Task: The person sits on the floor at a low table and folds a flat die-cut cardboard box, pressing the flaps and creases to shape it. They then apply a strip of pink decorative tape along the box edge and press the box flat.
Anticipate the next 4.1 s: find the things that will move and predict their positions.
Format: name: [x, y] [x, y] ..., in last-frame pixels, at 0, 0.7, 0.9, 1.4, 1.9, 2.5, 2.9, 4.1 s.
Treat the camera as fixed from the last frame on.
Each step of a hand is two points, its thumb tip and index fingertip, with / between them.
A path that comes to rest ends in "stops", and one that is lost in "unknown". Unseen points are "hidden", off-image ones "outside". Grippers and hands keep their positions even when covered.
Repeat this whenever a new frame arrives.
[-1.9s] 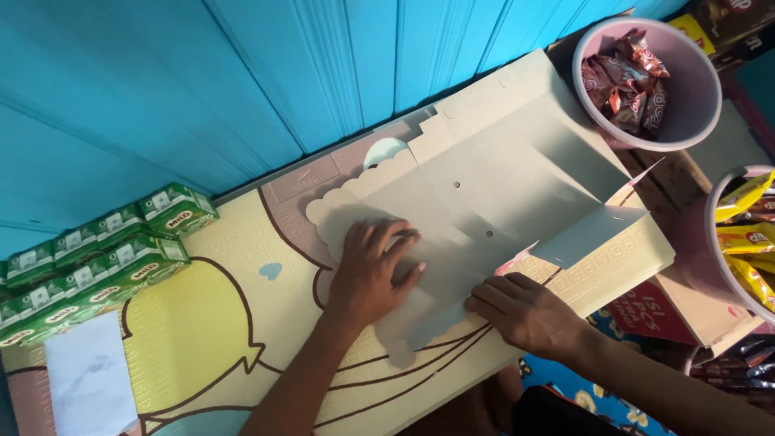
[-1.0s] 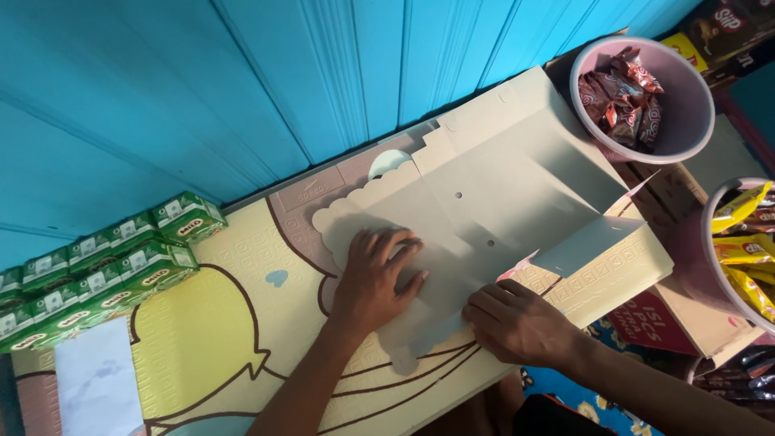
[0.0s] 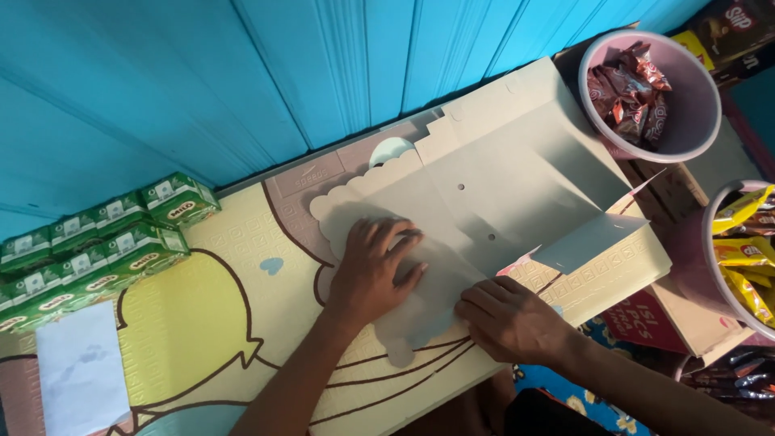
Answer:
right hand: [474, 321]/[462, 308] [476, 324]/[463, 309] [474, 318]/[459, 310] [479, 321]/[476, 308] [479, 323]/[478, 310] [472, 332]/[471, 318] [458, 337]/[455, 323] [454, 334]/[448, 320]

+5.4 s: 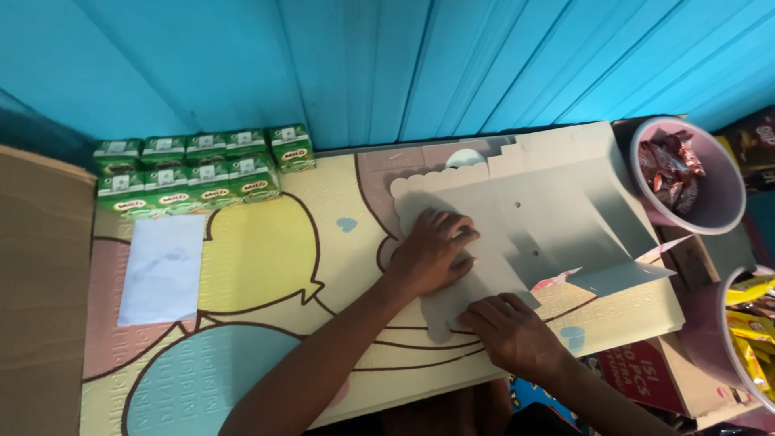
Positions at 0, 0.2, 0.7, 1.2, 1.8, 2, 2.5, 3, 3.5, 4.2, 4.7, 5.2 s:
right hand: [479, 333]/[463, 320] [470, 338]/[455, 321] [465, 339]/[450, 324] [465, 336]/[452, 322] [467, 335]/[452, 321] [471, 340]/[451, 322] [466, 332]/[465, 317] [472, 332]/[469, 317] [481, 332]/[478, 317] [487, 332]/[487, 315] [493, 330]/[496, 316] [504, 326]/[503, 314]

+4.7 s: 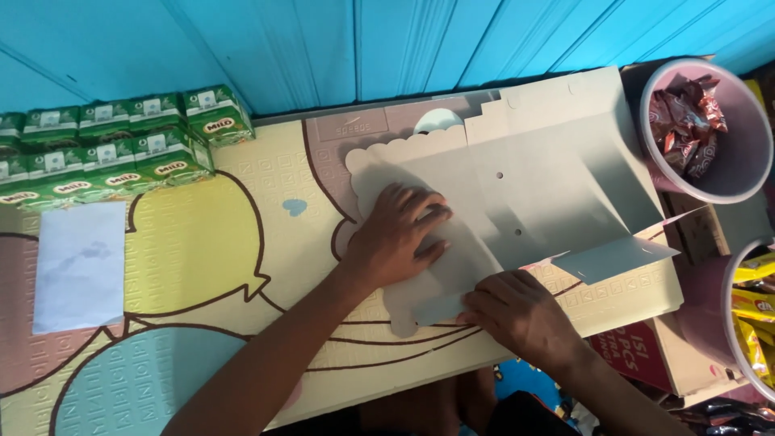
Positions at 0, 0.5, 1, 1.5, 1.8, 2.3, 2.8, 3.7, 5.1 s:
left hand: [444, 242]/[447, 213] [445, 241]/[448, 212] [446, 240]/[450, 211] [446, 239]/[450, 212] [452, 234]/[460, 212] [505, 286]/[513, 218] [503, 275]/[492, 191] [491, 277]/[494, 194] [472, 284]/[490, 201]
right hand: [465, 318]/[469, 302] [478, 313]/[478, 299] [485, 313]/[484, 298] [499, 315]/[494, 294] [499, 327]/[498, 296] [478, 399]/[486, 326] [476, 402]/[484, 328] [473, 383]/[484, 318] [458, 368]/[470, 306]

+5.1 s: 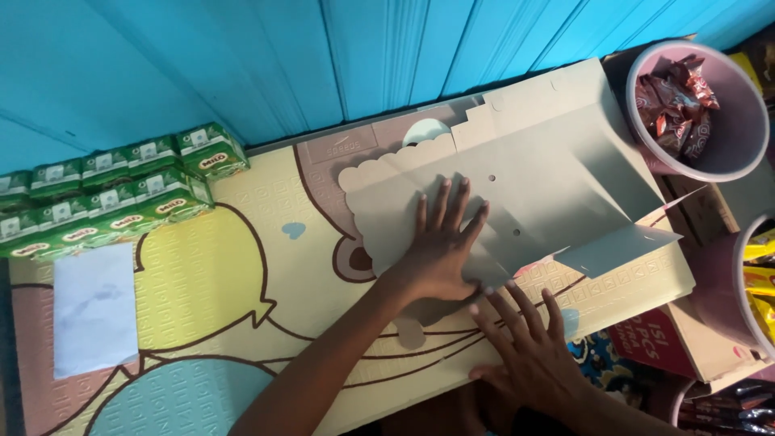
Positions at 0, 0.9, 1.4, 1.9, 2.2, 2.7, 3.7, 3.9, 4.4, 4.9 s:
left hand: [474, 287]/[483, 204] [444, 284]/[440, 194] [442, 287]/[440, 192] [442, 290]/[440, 193] [437, 292]/[439, 193] [430, 294]/[438, 193] [426, 300]/[437, 193] [422, 302]/[438, 194] [421, 296]/[439, 193] [416, 302]/[439, 195]
right hand: [469, 373]/[474, 310] [447, 365]/[456, 293] [452, 368]/[459, 295] [454, 366]/[459, 296] [449, 370]/[449, 301] [449, 369]/[447, 299] [443, 368]/[437, 300] [445, 370]/[439, 303] [440, 366]/[438, 297] [438, 371]/[437, 302]

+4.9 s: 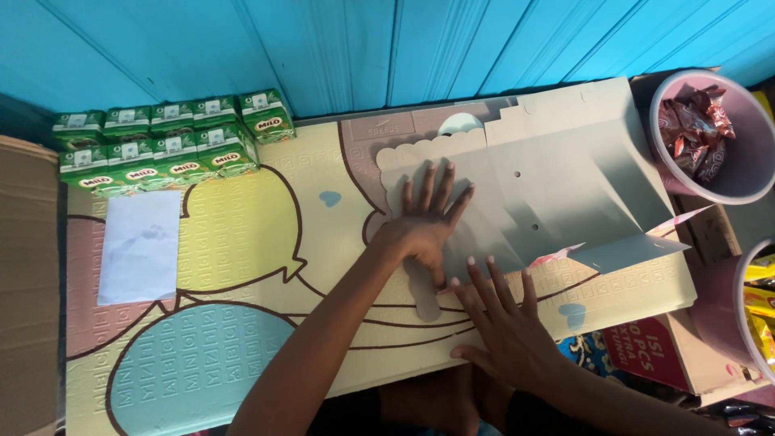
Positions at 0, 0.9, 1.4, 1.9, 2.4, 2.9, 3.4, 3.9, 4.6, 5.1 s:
left hand: [434, 285]/[468, 185] [432, 284]/[468, 186] [432, 284]/[466, 185] [451, 276]/[467, 189] [521, 273]/[506, 186] [528, 265]/[509, 187] [484, 232]/[513, 190] [482, 232]/[511, 191] [501, 272]/[531, 251] [524, 255]/[528, 245]
right hand: [451, 349]/[458, 282] [455, 355]/[460, 286] [451, 357]/[459, 285] [456, 374]/[459, 301] [459, 391]/[460, 315] [459, 389]/[461, 303] [463, 379]/[462, 287] [469, 375]/[463, 285] [496, 364]/[492, 304] [512, 331]/[519, 282]

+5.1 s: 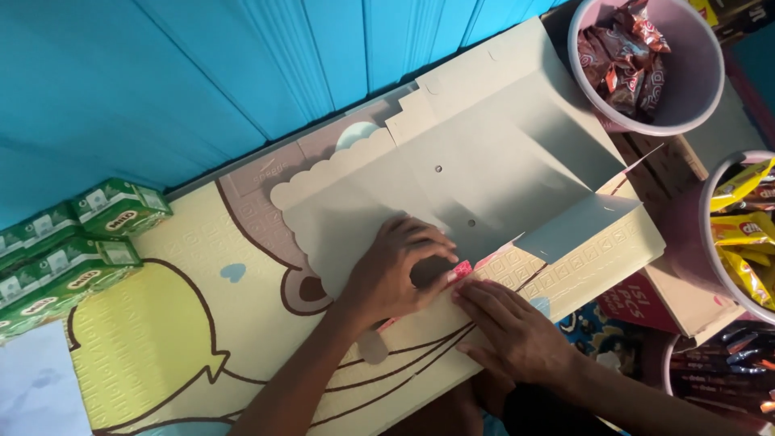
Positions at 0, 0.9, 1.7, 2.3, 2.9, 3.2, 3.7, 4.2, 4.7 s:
left hand: [449, 276]/[449, 265] [452, 278]/[449, 272] [448, 277]/[445, 276] [447, 280]/[446, 279] [447, 281]/[444, 280] [447, 280]/[443, 279] [444, 280]/[444, 278] [444, 280]/[445, 277] [449, 275]/[435, 274]
right hand: [461, 349]/[457, 296] [447, 343]/[448, 299] [426, 359]/[425, 316] [415, 377]/[408, 328] [398, 385]/[389, 337] [397, 385]/[389, 339] [404, 376]/[398, 327] [418, 367]/[414, 317] [432, 356]/[429, 309]

